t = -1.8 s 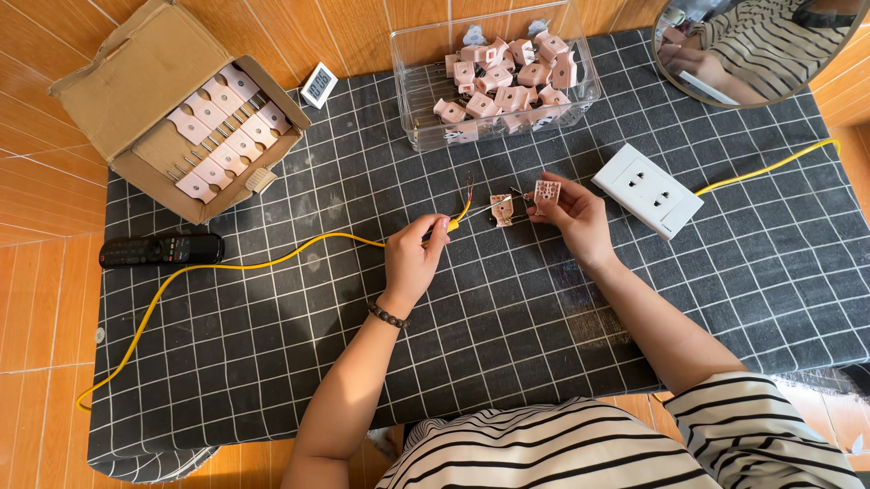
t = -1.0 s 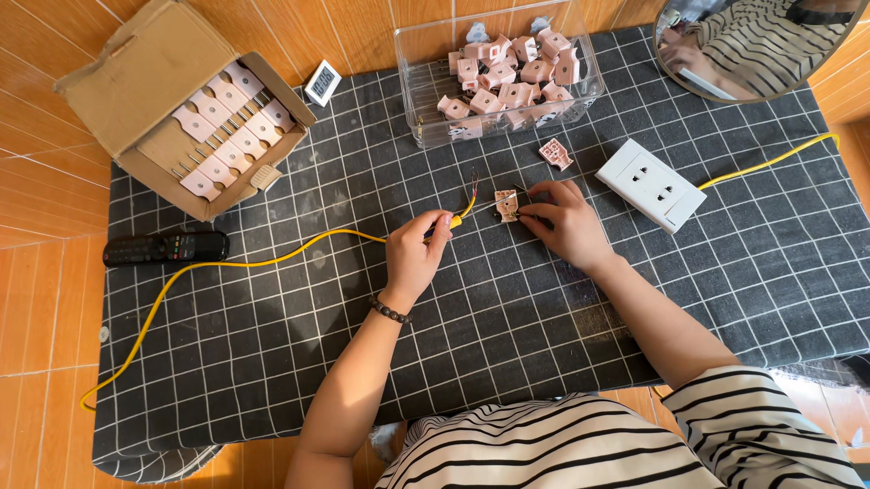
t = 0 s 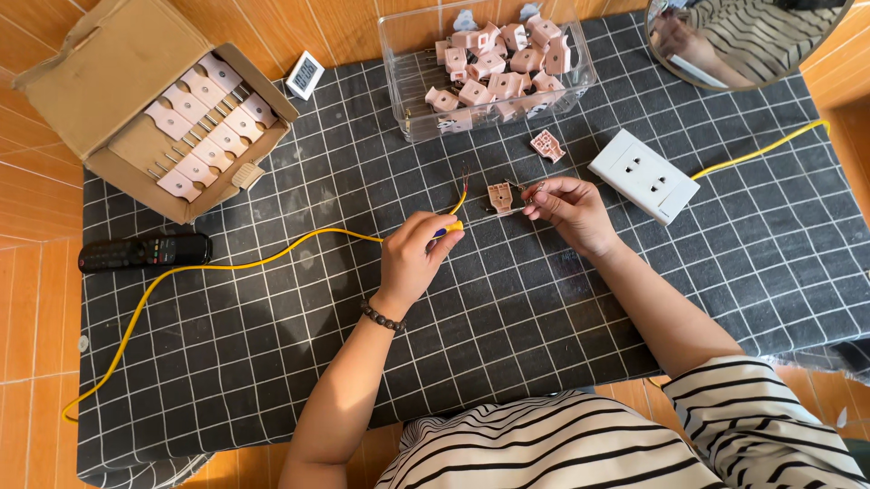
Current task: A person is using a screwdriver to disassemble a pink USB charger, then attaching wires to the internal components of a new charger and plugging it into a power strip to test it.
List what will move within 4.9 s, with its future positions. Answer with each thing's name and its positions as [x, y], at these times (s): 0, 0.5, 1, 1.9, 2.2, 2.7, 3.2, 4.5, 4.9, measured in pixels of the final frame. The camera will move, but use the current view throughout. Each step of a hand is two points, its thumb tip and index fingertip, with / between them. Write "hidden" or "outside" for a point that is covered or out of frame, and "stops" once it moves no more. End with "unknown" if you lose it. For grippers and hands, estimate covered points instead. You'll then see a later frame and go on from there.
metal plug prong: [530, 200] [528, 198] [528, 202] [527, 200] [524, 202] [526, 200] [530, 196] [541, 183] hidden
right hand: [537, 194]/[533, 189] [533, 199]/[529, 194] [531, 205]/[532, 199] [531, 205]/[530, 199] [529, 205]/[529, 199] [531, 202]/[530, 198] [535, 195]/[533, 192] [537, 199]/[540, 169] [534, 195]/[529, 188]

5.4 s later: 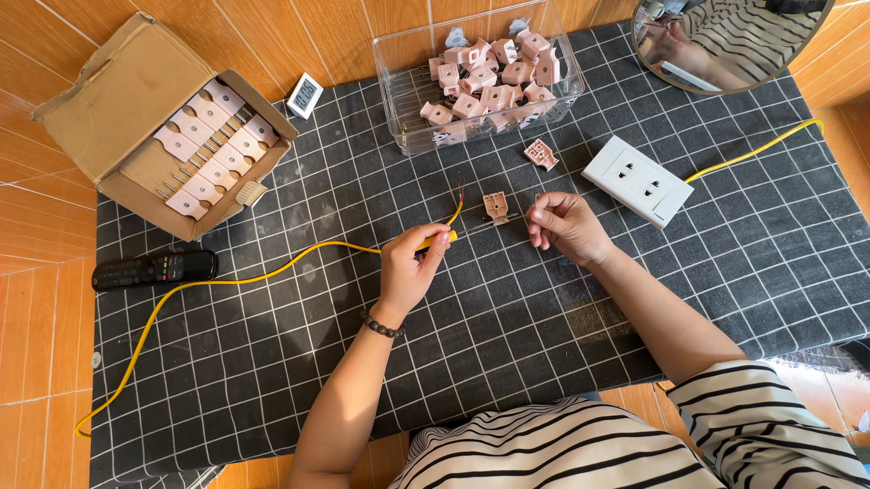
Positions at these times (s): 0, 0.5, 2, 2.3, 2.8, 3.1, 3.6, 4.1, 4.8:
right hand: [529, 210]/[526, 215] [534, 196]/[535, 196] [534, 205]/[528, 199] [535, 206]/[528, 199] [530, 211]/[524, 204] [524, 216]/[524, 210] stops

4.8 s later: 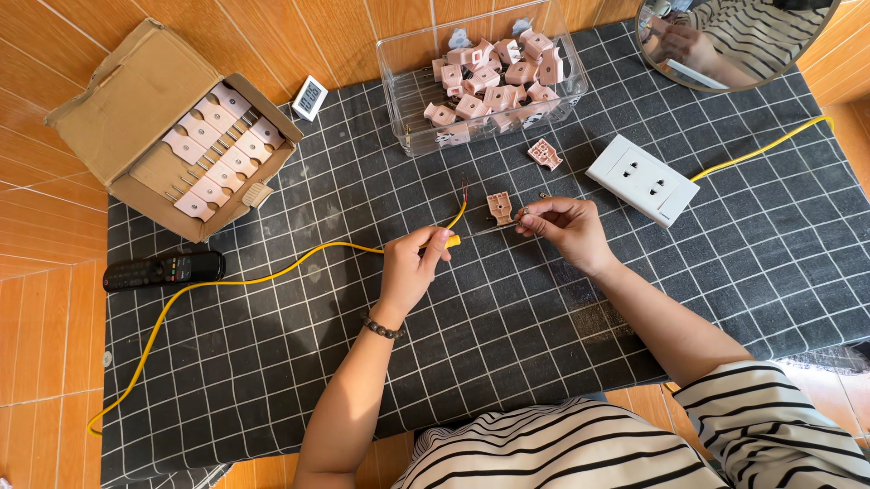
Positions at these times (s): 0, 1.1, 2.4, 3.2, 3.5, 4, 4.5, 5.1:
yellow and blue screwdriver: [453, 240] [479, 267] [481, 276] [481, 276] [481, 276] [481, 276] [481, 276] [472, 252]
yellow cable with stripped end: [298, 262] [298, 262] [305, 281] [310, 280] [311, 279] [309, 279] [318, 297] [319, 297]
left hand: [445, 231]/[454, 234] [480, 266]/[482, 261] [467, 258]/[484, 243] [473, 267]/[489, 253] [473, 269]/[490, 258] [472, 269]/[489, 259] [478, 287]/[479, 270] [471, 253]/[475, 241]
right hand: [522, 220]/[522, 214] [530, 203]/[528, 199] [535, 208]/[528, 204] [526, 229]/[523, 221] [528, 227]/[523, 221] [525, 222]/[519, 218] [536, 202]/[531, 198] [530, 208]/[527, 206]

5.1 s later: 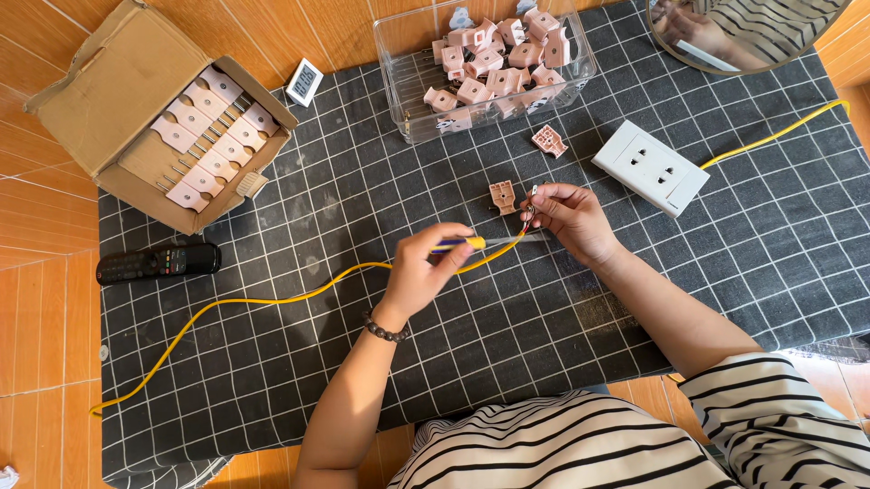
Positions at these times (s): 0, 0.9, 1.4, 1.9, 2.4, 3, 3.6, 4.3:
yellow and blue screwdriver: [474, 243] [457, 231] [458, 231] [459, 232] [457, 240] [424, 214] [424, 222] [424, 222]
metal plug prong: [531, 202] [526, 207] [525, 207] [525, 210] [521, 216] [527, 206] [530, 207] [470, 167]
left hand: [473, 245]/[477, 232] [457, 234]/[463, 222] [459, 236]/[466, 226] [459, 236]/[465, 229] [456, 243]/[466, 231] [427, 216]/[426, 207] [496, 277]/[493, 267] [480, 247]/[481, 246]
right hand: [534, 197]/[530, 194] [527, 204]/[527, 200] [525, 205]/[525, 200] [526, 208]/[527, 203] [524, 215]/[522, 209] [527, 205]/[525, 201] [534, 201]/[529, 199] [523, 217]/[521, 191]

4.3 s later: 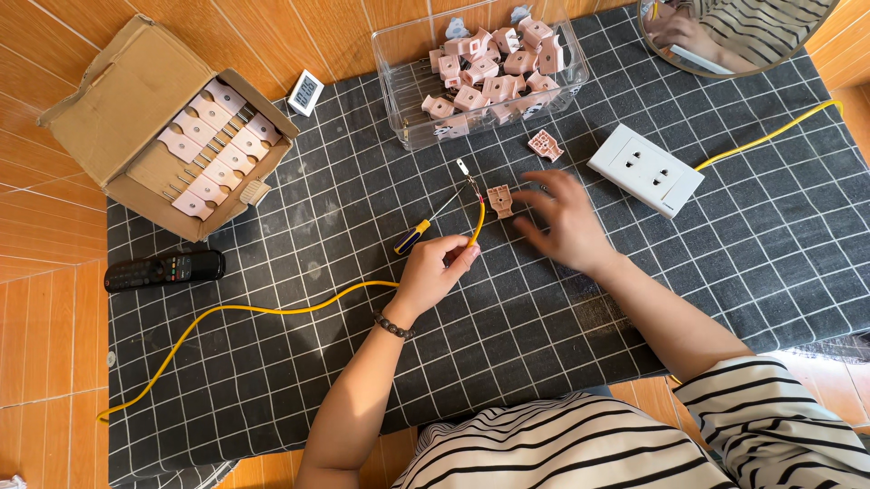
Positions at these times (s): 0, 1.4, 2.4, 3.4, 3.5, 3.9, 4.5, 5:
metal plug prong: hidden [536, 199] [525, 213] stops
metal plug prong: [466, 173] [504, 194] [520, 205] stops
left hand: [477, 251]/[478, 249] [489, 269]/[492, 261] [491, 275]/[497, 266] [490, 275]/[494, 266] [489, 276]/[495, 267] [486, 273]/[490, 264] [459, 247]/[462, 234] [431, 223]/[432, 217]
right hand: [519, 220]/[517, 195] [541, 197]/[538, 192] [529, 209]/[529, 206] stops

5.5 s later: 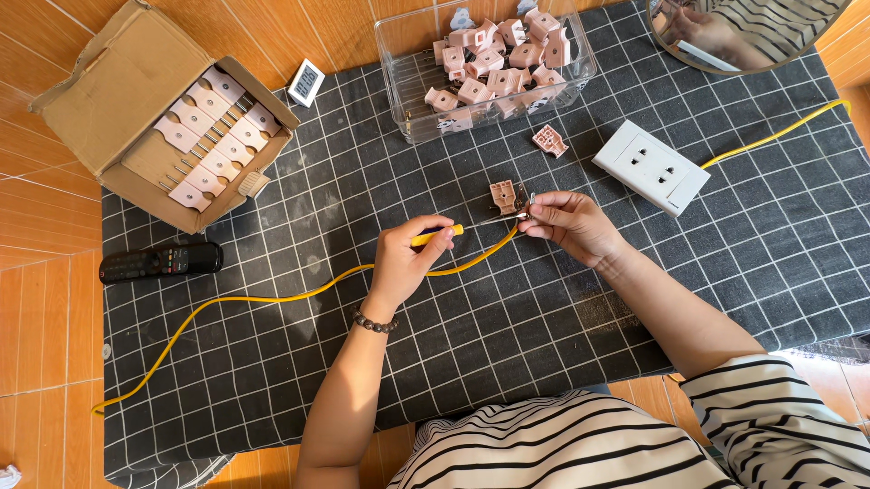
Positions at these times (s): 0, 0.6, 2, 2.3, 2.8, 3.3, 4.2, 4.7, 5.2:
yellow and blue screwdriver: [454, 231] [456, 235] [460, 236] [461, 233] [427, 214] [426, 224] stops
yellow cable with stripped end: [317, 289] [317, 288] [318, 285] [319, 285] [319, 286] [319, 289] [322, 289] [327, 299] [328, 312]
pink plug shell half: [549, 140] [549, 140] [549, 140] [549, 140] [549, 140] [549, 140] [543, 192] [536, 201] [528, 205]
metal plug prong: [526, 208] [525, 206] [526, 204] [526, 204] [526, 202] [527, 205] [500, 176] [505, 187] [529, 211]
metal plug prong: [521, 197] hidden hidden hidden hidden hidden [494, 179] [500, 191] [521, 209]
left hand: [450, 231]/[454, 223] [455, 236]/[462, 226] [455, 234]/[460, 219] [455, 240]/[474, 240] [428, 219]/[431, 206] [485, 263]/[485, 250] [482, 254]/[484, 245] [485, 259]/[494, 253] [486, 260]/[492, 252]
right hand: [536, 206]/[530, 203] [530, 209]/[527, 205] [529, 208]/[527, 204] [530, 209]/[527, 207] [529, 206]/[524, 203] [533, 203]/[529, 199] [539, 199]/[546, 178] [530, 204]/[536, 196] [523, 219]/[513, 192]

